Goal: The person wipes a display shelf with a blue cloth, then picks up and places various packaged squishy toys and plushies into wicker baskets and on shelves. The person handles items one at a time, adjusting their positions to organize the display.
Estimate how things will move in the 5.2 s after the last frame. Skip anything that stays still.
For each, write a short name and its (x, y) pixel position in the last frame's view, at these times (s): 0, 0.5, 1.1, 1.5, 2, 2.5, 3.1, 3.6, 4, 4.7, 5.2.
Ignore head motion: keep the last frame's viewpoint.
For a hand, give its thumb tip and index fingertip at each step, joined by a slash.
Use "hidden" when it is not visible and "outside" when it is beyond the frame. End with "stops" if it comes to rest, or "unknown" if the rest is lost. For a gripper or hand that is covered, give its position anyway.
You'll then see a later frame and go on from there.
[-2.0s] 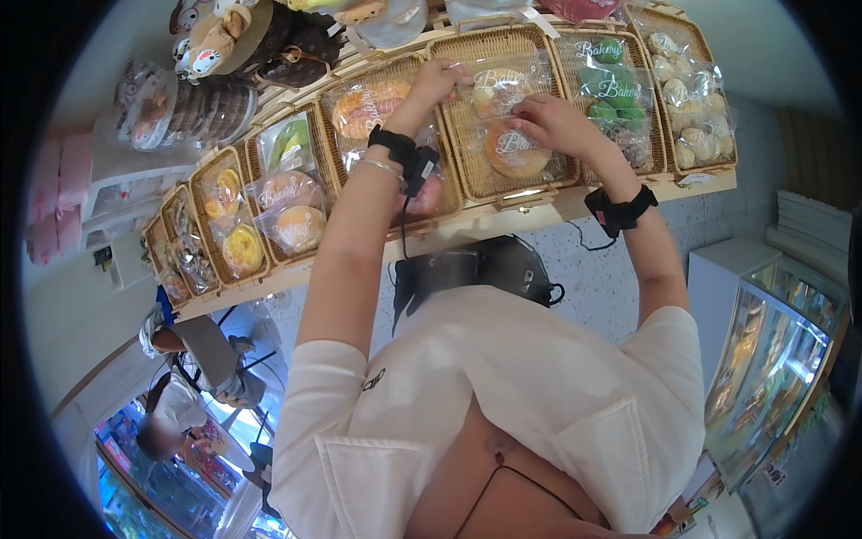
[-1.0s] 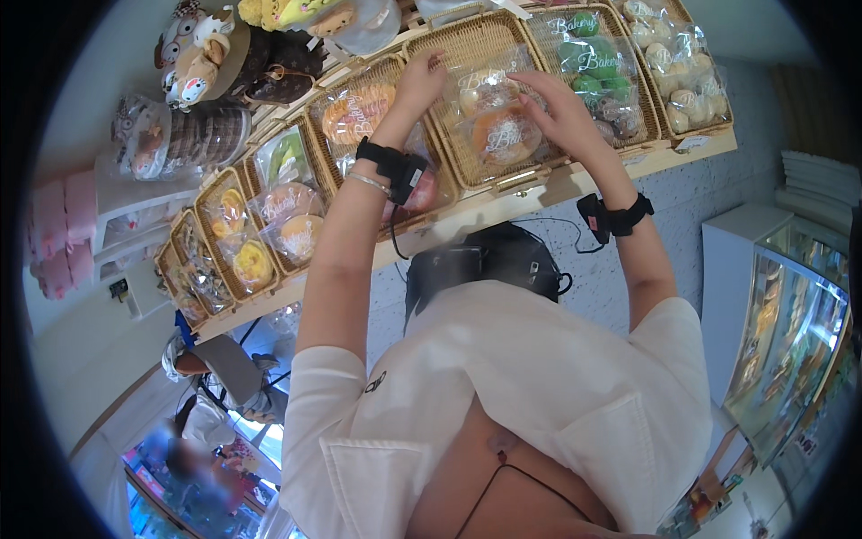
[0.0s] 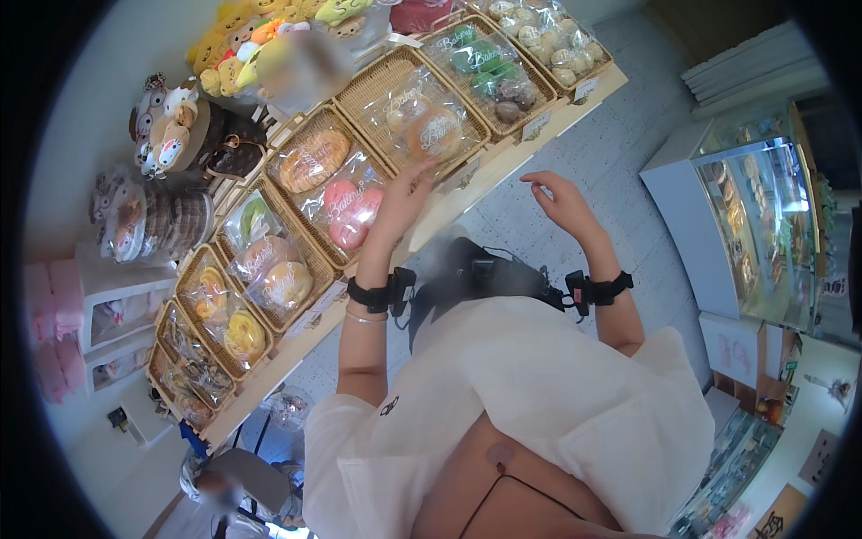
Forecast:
bag of green buns: (493, 74) (493, 74) (493, 74) (493, 74) (485, 78) (480, 78) (482, 80) (474, 78) (470, 85) (497, 71) (494, 66)
left hand: (429, 179)/(431, 167) (466, 112)/(449, 106) (492, 112)/(456, 108) (498, 99)/(460, 100) (472, 90)/(467, 89) (456, 95)/(457, 96) (463, 89)/(463, 93) (446, 84)/(435, 90) (442, 87)/(439, 87) (481, 102)/(462, 91) (563, 88)/(558, 75)
right hand: (537, 188)/(528, 178) (530, 81)/(528, 68) (520, 97)/(513, 78) (521, 95)/(517, 72) (505, 87)/(505, 62) (506, 87)/(501, 65) (502, 88)/(500, 63) (498, 69)/(495, 47) (485, 64)/(483, 44) (536, 81)/(529, 68) (618, 74)/(616, 74)

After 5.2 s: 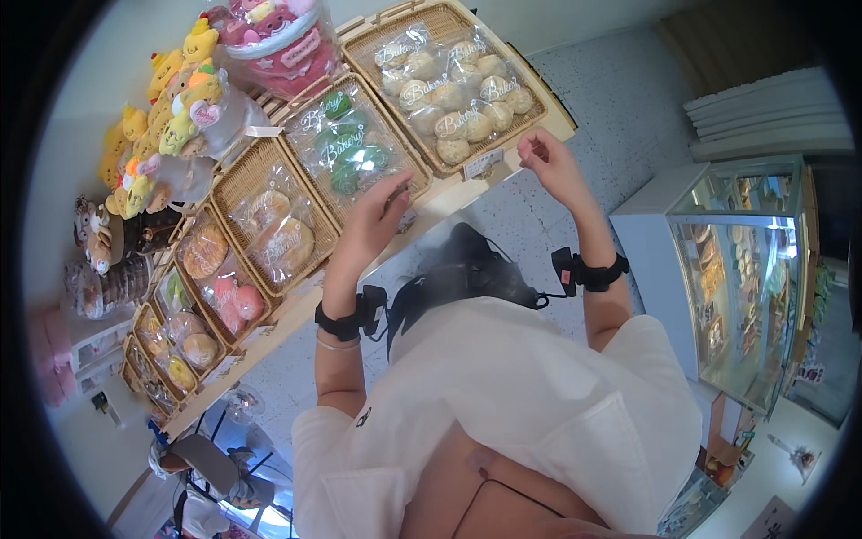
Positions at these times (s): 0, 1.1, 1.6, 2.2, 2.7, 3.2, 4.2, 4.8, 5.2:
left hand: (405, 197)/(408, 174) (453, 99)/(445, 104) (461, 101)/(456, 106) (458, 85)/(457, 88) (397, 78)/(389, 77) (407, 81)/(401, 85) (413, 81)/(405, 84) (423, 75)/(403, 56) (443, 114)/(423, 95)
right hand: (521, 151)/(519, 150) (477, 77)/(471, 72) (468, 73)/(471, 72) (469, 73)/(467, 72) (449, 45)/(443, 36) (447, 36)/(447, 36) (408, 44)/(413, 47) (430, 35)/(421, 29) (499, 79)/(487, 67)

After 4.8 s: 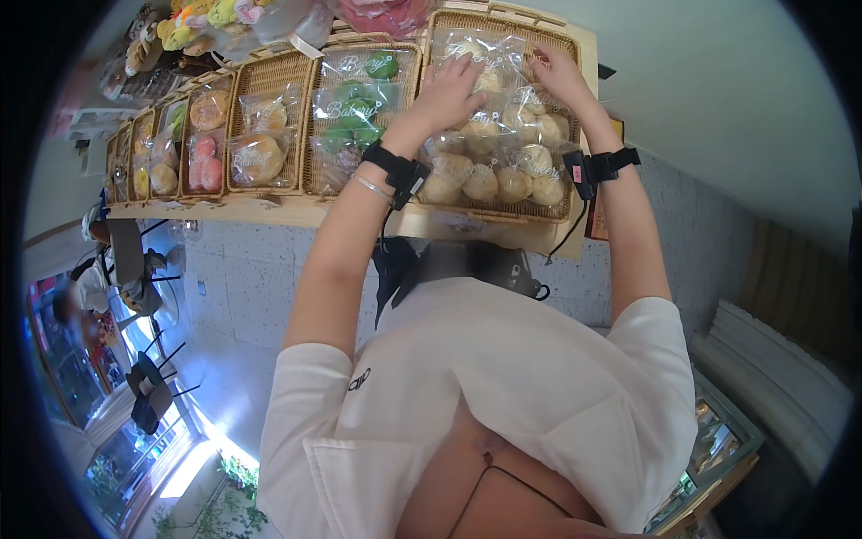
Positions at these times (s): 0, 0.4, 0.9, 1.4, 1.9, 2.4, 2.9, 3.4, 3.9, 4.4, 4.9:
pink plush bouquet in plastic wrap: (384, 13) (384, 13) (384, 13) (384, 13) (384, 13) (384, 13) (384, 13) (384, 13) outside stops
left hand: (484, 95)/(483, 63) (459, 149)/(456, 117) (443, 136)/(437, 129) (454, 174)/(451, 166) (425, 200)/(433, 200) (304, 166)/(311, 156) (300, 56)/(317, 44) outside outside outside (354, 12)/outside
right hand: (532, 61)/(530, 49) (548, 157)/(549, 136) (506, 157)/(507, 150) (496, 176)/(493, 164) (491, 197)/(483, 190) (428, 149)/(424, 144) (412, 83)/(414, 71) outside outside (450, 10)/(456, 7) outside

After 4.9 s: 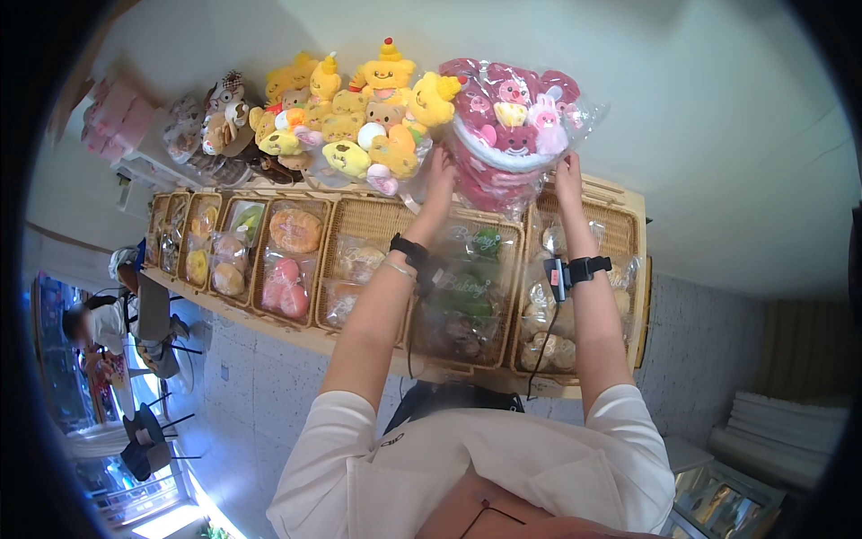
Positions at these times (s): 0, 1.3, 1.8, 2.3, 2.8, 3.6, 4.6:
pink plush bouquet in plastic wrap: (512, 135) (291, 366) (252, 453) (210, 466) (244, 436) (399, 259) (504, 110)
left hand: (459, 173)/(443, 142) (333, 351)/(322, 278) (288, 447)/(298, 425) (253, 467)/(234, 440) (277, 453)/(279, 412) (381, 340)/(358, 289) (464, 148)/(471, 130)
right hand: (558, 156)/(558, 150) (378, 354)/(393, 254) (253, 478)/(230, 468) (230, 464)/(207, 420) (294, 418)/(284, 378) (459, 319)/(464, 275) (509, 173)/(527, 140)

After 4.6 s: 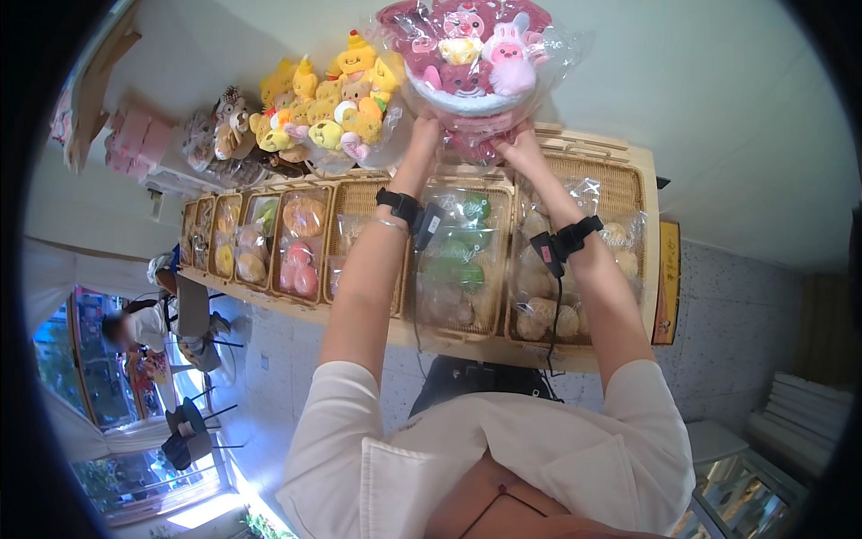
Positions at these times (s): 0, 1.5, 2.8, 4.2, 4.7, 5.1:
pink plush bouquet in plastic wrap: (469, 77) (499, 91) (489, 87) stops
yellow plush bouquet with tag: (354, 112) (354, 112) (354, 112) (378, 102) (352, 107) (373, 104)
left hand: (441, 120)/(446, 102) (479, 136)/(485, 118) (395, 176)/(408, 165) (362, 127)/(383, 121) (346, 113)/(364, 105) (350, 124)/(382, 119)
right hand: (490, 138)/(505, 103) (515, 140)/(523, 123) (553, 154)/(557, 128) (449, 112)/(450, 115) (443, 91)/(446, 85) (457, 115)/(453, 114)

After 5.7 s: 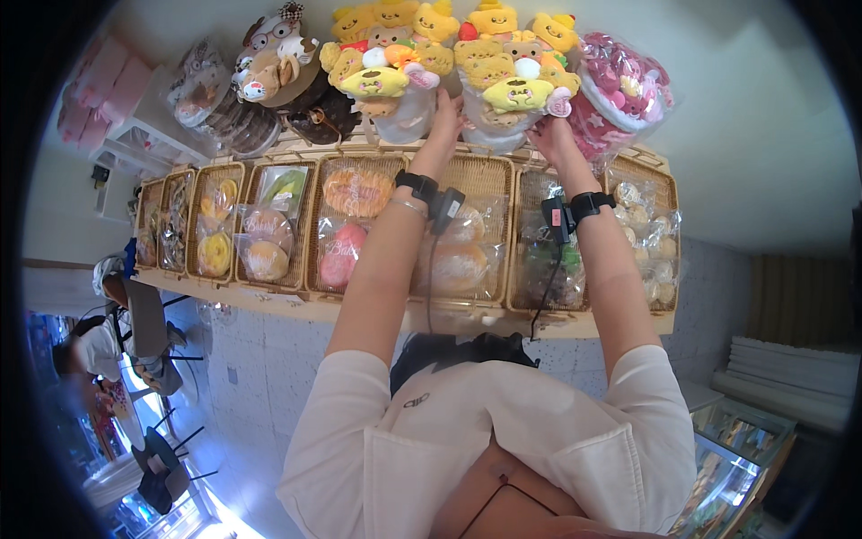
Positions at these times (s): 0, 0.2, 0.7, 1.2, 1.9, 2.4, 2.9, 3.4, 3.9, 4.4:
yellow plush bouquet: (388, 70) (388, 70) (388, 70) (388, 70) (388, 70) (407, 70) stops
left hand: (440, 87)/(465, 97) (437, 90)/(460, 100) (442, 102)/(447, 112) (391, 139)/(403, 136) (319, 127)/(326, 112) (368, 92)/(383, 90) (367, 96)/(379, 90) (361, 98)/(376, 98) (369, 93)/(387, 92) (371, 87)/(385, 85)
right hand: (550, 99)/(536, 99) (549, 103)/(536, 102) (527, 142)/(531, 125) (556, 179)/(548, 167) (445, 164)/(436, 140) (449, 96)/(450, 91) (448, 88)/(443, 92) (448, 92)/(447, 93) (440, 98)/(448, 95) (432, 96)/(435, 94)

